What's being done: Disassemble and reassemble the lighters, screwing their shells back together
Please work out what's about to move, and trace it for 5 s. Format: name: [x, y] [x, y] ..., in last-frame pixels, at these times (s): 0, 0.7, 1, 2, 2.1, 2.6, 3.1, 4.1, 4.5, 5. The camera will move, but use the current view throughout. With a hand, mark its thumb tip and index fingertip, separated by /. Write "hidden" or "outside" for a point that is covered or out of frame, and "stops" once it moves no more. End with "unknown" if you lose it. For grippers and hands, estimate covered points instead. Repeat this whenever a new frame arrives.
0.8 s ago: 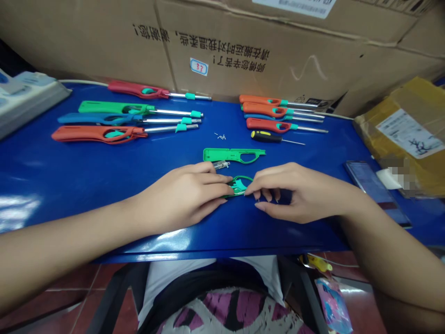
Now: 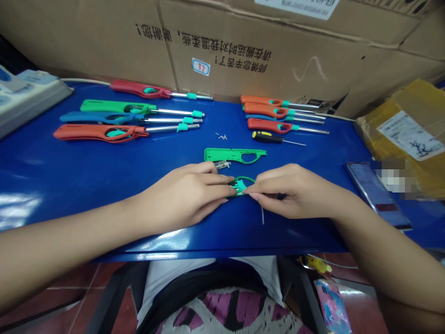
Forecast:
clear lighter gas tank: [220, 165] [222, 165] [211, 166] [222, 175] stops
left hand: [228, 198]/[239, 194] [228, 201]/[232, 181] [215, 170]/[212, 164] [218, 179]/[226, 176] stops
right hand: [256, 198]/[251, 205] [265, 196]/[248, 200] [255, 197]/[254, 201] [249, 181]/[252, 183] [250, 182]/[253, 184] [251, 183]/[254, 186] stops

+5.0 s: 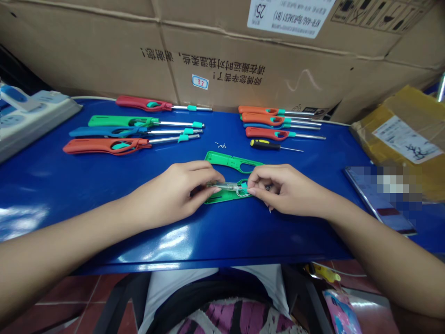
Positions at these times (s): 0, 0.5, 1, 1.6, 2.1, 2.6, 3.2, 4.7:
left hand: [218, 188]/[225, 186] [220, 188]/[228, 181] [219, 184]/[229, 176] [218, 188]/[230, 181] [220, 190]/[230, 184] [221, 192]/[231, 185] [219, 189]/[229, 184] [221, 187]/[230, 181]

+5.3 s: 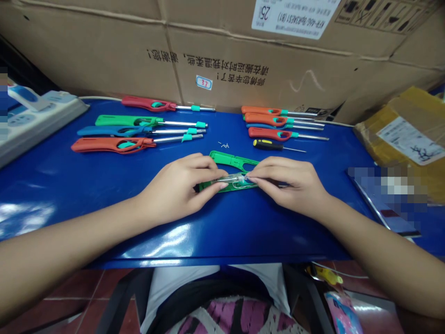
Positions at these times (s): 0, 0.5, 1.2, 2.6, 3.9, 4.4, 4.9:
clear lighter gas tank: [227, 179] [227, 181] [227, 181] [232, 185] [221, 185] stops
left hand: [224, 185]/[231, 179] [225, 186]/[232, 180] [227, 185]/[233, 180] [229, 189]/[235, 191] [219, 188]/[223, 185] [221, 192]/[220, 191] [218, 189]/[219, 189]
right hand: [255, 180]/[248, 182] [255, 181]/[248, 184] [254, 188]/[248, 182] [253, 188]/[246, 186] [250, 190]/[241, 177] [247, 195]/[236, 180] [246, 194]/[234, 181]

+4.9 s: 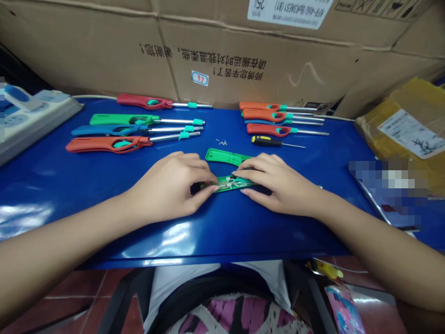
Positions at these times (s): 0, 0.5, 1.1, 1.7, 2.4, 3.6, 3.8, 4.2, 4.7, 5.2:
green lighter body with metal nozzle: [238, 183] [236, 182] [239, 179] [246, 177] [247, 177] [245, 181] stops
clear lighter gas tank: [218, 186] [217, 184] [217, 183] [224, 178] [223, 176] [221, 179] stops
left hand: [215, 187]/[217, 187] [220, 188]/[222, 186] [222, 187]/[224, 182] [217, 190]/[245, 185] [206, 187]/[236, 182] [205, 187]/[236, 187] [204, 188]/[235, 187] [204, 188]/[235, 187] [205, 190]/[237, 189] [203, 192]/[238, 188]
right hand: [245, 192]/[233, 179] [246, 195]/[227, 182] [247, 196]/[228, 183] [258, 182]/[250, 172] [270, 180]/[267, 182] [262, 184]/[262, 190] [262, 184]/[265, 191] [261, 186]/[266, 192] [257, 185]/[266, 190] [252, 186]/[259, 187]

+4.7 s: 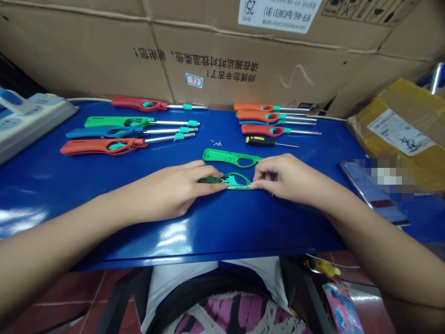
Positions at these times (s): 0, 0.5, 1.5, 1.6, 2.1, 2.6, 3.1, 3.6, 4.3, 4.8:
green lighter body with metal nozzle: [238, 182] [236, 182] [235, 183] [235, 182] [237, 180] [235, 180] [231, 183] stops
green lighter shell cover: [232, 158] [232, 158] [232, 158] [232, 158] [231, 158] [228, 159] [221, 175] [220, 180] [220, 181] [223, 178]
left hand: [200, 190]/[231, 188] [198, 192]/[232, 187] [200, 193]/[233, 189] [204, 192]/[230, 187] [210, 188]/[219, 176] [211, 176]/[220, 153] [203, 183]/[210, 172] [203, 188]/[210, 179] [208, 192]/[211, 179] [210, 184]/[211, 178]
right hand: [251, 185]/[260, 189] [246, 185]/[253, 186] [240, 187]/[239, 185] [240, 186]/[240, 187] [256, 167]/[247, 164] [249, 156]/[256, 157] [240, 185]/[231, 168] [239, 188]/[234, 173] [238, 187]/[234, 177] [241, 187]/[234, 178]

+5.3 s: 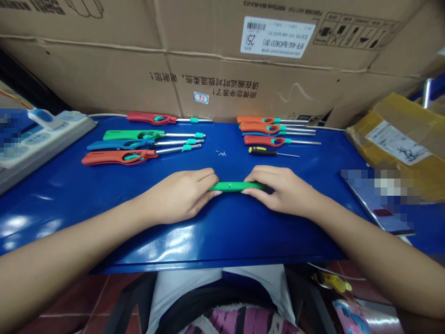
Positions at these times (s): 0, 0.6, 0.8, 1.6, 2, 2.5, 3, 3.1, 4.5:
green lighter body with metal nozzle: [237, 187] [235, 190] [234, 189] [235, 186] [238, 175] [221, 164] [214, 155] [218, 159] [232, 179]
green lighter shell cover: [232, 186] [228, 187] [227, 186] [227, 184] [229, 174] [210, 161] [198, 153] [206, 157] [221, 179]
left hand: [220, 193]/[214, 193] [224, 193]/[215, 198] [226, 182]/[210, 200] [230, 193]/[235, 185] [219, 171]/[220, 171] [197, 149]/[195, 153] [184, 136]/[181, 144] [198, 143]/[194, 153] [223, 174]/[219, 183]
right hand: [245, 192]/[246, 190] [246, 188]/[246, 188] [244, 194]/[238, 186] [244, 189]/[236, 189] [251, 184]/[252, 184] [254, 180]/[252, 168] [263, 168]/[263, 167] [259, 173]/[259, 171] [257, 184]/[249, 182]

